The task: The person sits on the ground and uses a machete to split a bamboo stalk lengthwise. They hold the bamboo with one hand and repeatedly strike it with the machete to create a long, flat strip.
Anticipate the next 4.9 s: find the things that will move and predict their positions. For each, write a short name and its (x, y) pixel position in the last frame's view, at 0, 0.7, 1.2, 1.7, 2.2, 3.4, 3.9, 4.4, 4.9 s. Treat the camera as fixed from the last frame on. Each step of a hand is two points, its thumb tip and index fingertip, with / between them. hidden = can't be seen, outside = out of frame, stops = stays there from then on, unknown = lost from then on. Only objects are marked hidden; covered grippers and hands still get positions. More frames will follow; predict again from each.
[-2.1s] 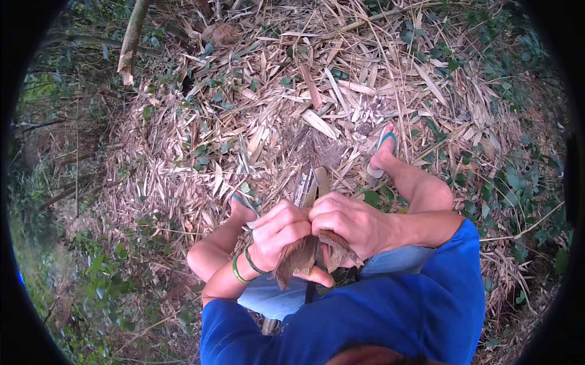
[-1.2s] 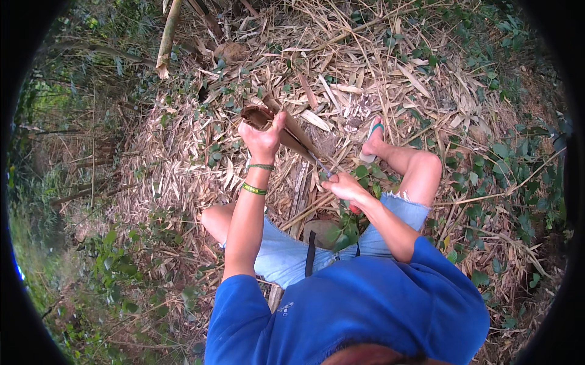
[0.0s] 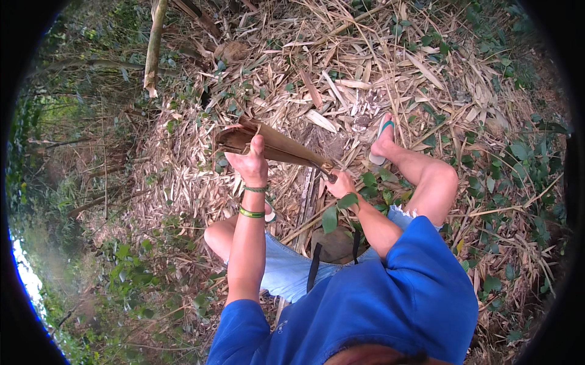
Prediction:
machete with orange handle: (325, 173) (318, 228) (321, 178) (322, 196) (274, 202) (311, 350) (345, 328) (357, 275) (342, 204)
bamboo stalk: (274, 145) (279, 216) (269, 155) (247, 161) (224, 177) (260, 149) (249, 179) (285, 157) (270, 195)
left hand: (261, 133)/(237, 126) (280, 189)/(259, 176) (264, 127)/(252, 125) (212, 116)/(206, 117) (189, 270)/(168, 240) (234, 284)/(215, 268) (215, 286)/(198, 272) (257, 281)/(242, 266) (268, 277)/(255, 267)
right hand: (328, 180)/(329, 175) (319, 254)/(329, 248) (322, 187)/(331, 183) (322, 206)/(333, 202) (277, 241)/(291, 248) (298, 351)/(307, 349) (380, 339)/(385, 338) (345, 297)/(352, 295) (369, 228)/(377, 229)

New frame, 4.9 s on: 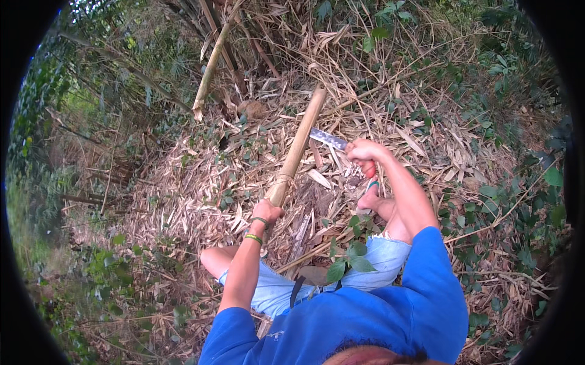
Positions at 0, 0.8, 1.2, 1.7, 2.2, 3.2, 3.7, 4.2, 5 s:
machete with orange handle: (335, 142) (319, 141) (327, 158) (326, 158) (322, 154) (300, 119) (291, 158) (263, 93) (282, 164)
bamboo stalk: (296, 151) (297, 167) (297, 190) (294, 179) (283, 158) (287, 146) (287, 168) stops
left hand: (281, 212)/(271, 210) (305, 177)/(305, 179) (292, 195)/(297, 200) (284, 172)/(303, 176) (286, 151)/(274, 153) (302, 195)/(294, 195) (302, 197)/(290, 199) (296, 196)/(287, 198) (303, 200)/(291, 199)
right hand: (348, 158)/(353, 159) (336, 159)/(342, 151) (336, 181)/(341, 176) (328, 189)/(331, 187) (315, 188)/(325, 178) (293, 131)/(299, 135) (288, 169)/(292, 172) (258, 99)/(260, 104) (283, 171)/(286, 171)

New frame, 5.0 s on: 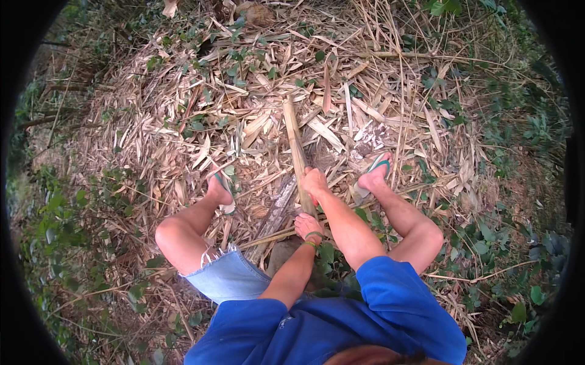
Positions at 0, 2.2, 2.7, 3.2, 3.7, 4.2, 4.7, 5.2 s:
machete with orange handle: (303, 157) (328, 81) (314, 173) (325, 112) (300, 175) (348, 22) (310, 179) (491, 28)
bamboo stalk: (298, 160) (298, 175) (301, 169) (298, 181) (295, 174) (295, 178) (294, 182) (297, 184)
left hand: (320, 221)/(303, 216) (321, 235)/(304, 232) (322, 240)/(303, 235) (316, 241)/(309, 237) (317, 238)/(304, 234) (313, 235)/(300, 236) (312, 232)/(299, 234) (313, 241)/(303, 243)
right hand: (303, 173)/(306, 171) (315, 162)/(319, 181) (321, 178)/(315, 192) (334, 127)/(338, 145) (303, 177)/(312, 182) (362, 66)/(364, 100) (312, 178)/(314, 195) (477, 27)/(448, 41)

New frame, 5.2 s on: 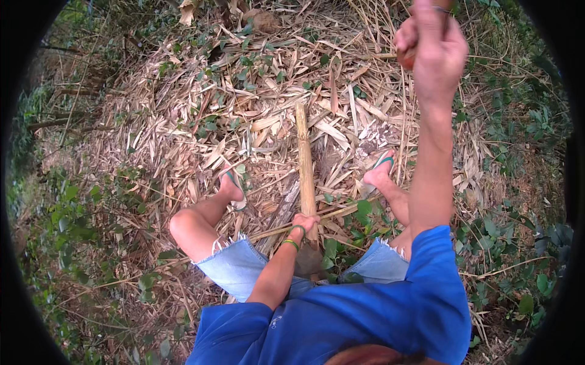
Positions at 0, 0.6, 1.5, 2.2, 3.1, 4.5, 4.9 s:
machete with orange handle: (430, 14) (324, 143) (327, 155) (328, 167) (329, 181) (331, 153) (470, 25)
bamboo stalk: (305, 167) (311, 176) (318, 179) (312, 177) (318, 187) (318, 160) (315, 169)
left hand: (318, 219)/(309, 222) (323, 233)/(312, 234) (324, 234)/(312, 234) (326, 227)/(312, 228) (329, 234)/(317, 232) (331, 227)/(315, 223) (327, 227)/(313, 228)
right hand: (415, 15)/(402, 29) (334, 147)/(345, 152) (337, 159)/(343, 166) (330, 178)/(328, 197) (324, 191)/(326, 192) (329, 170)/(330, 186) (463, 25)/(442, 41)

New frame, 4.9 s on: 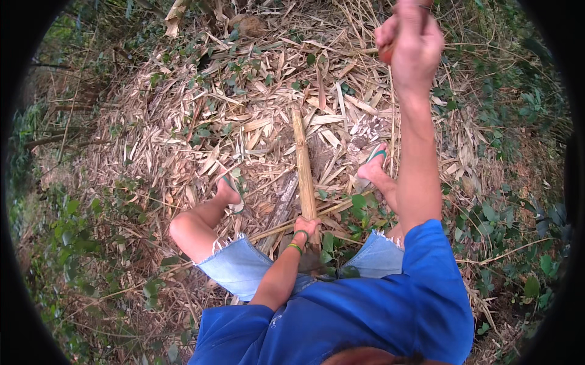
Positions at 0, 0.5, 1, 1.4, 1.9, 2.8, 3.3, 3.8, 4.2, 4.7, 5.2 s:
machete with orange handle: (411, 9) (310, 163) (326, 144) (362, 114) (326, 139) (311, 173) (331, 158) (350, 195) (351, 233) (370, 209) (394, 229)
bamboo stalk: (303, 167) (307, 172) (299, 174) (307, 169) (312, 177) (302, 175) (304, 182) (310, 202) (318, 225) (281, 227) (266, 245)
split bamboo strip: hidden hidden hidden hidden hidden hidden hidden hidden (335, 245) (350, 226) (369, 244)
left hand: (320, 221)/(307, 223) (328, 223)/(308, 221) (316, 224)/(295, 221) (326, 220)/(300, 217) (330, 221)/(310, 227) (323, 220)/(303, 226) (315, 223)/(299, 225) (316, 219)/(304, 227) (327, 235)/(318, 239) (283, 228)/(284, 237) (264, 235)/(270, 243)
right hand: (401, 11)/(387, 30) (313, 165)/(316, 183) (332, 147)/(339, 166) (341, 142)/(335, 154) (333, 142)/(344, 160) (314, 184)/(319, 186) (330, 179)/(332, 193) (335, 222)/(339, 231) (335, 267)/(340, 260) (379, 259)/(376, 232) (400, 271)/(393, 248)

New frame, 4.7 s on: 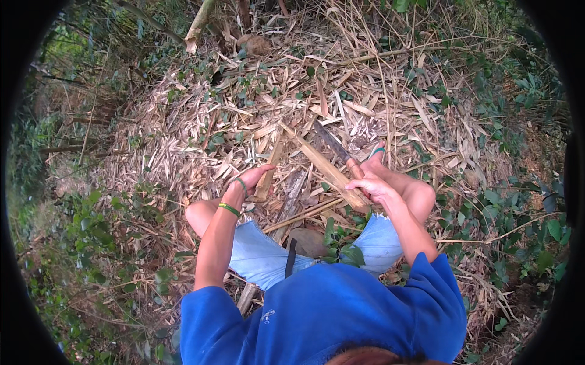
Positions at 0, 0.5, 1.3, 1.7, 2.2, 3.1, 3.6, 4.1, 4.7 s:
machete with orange handle: (338, 149) (355, 155) (290, 188) (323, 165) (294, 129) (299, 167) (281, 127) (286, 177) hidden
bamboo stalk: (271, 166) (257, 172) (273, 205) (244, 175) (253, 141) (243, 129) (238, 146) (233, 166) (237, 301)
split bamboo strip: (327, 169) (342, 178) (269, 143) (267, 114) (324, 131) (322, 156) stops
left hand: (272, 164)/(274, 176) (255, 161)/(261, 173) (294, 202)/(270, 189) (263, 176)/(243, 162) (268, 149)/(255, 131) (255, 137)/(242, 118) (250, 154)/(237, 135) (253, 183)/(229, 162) (258, 301)/(220, 286)
right hand: (350, 188)/(350, 174) (367, 190)/(362, 179) (286, 208)/(278, 215) (333, 204)/(341, 204) (305, 165)/(307, 168) (297, 173)/(301, 183) (288, 165)/(289, 175) (289, 190)/(295, 192) (313, 255)/(318, 249)

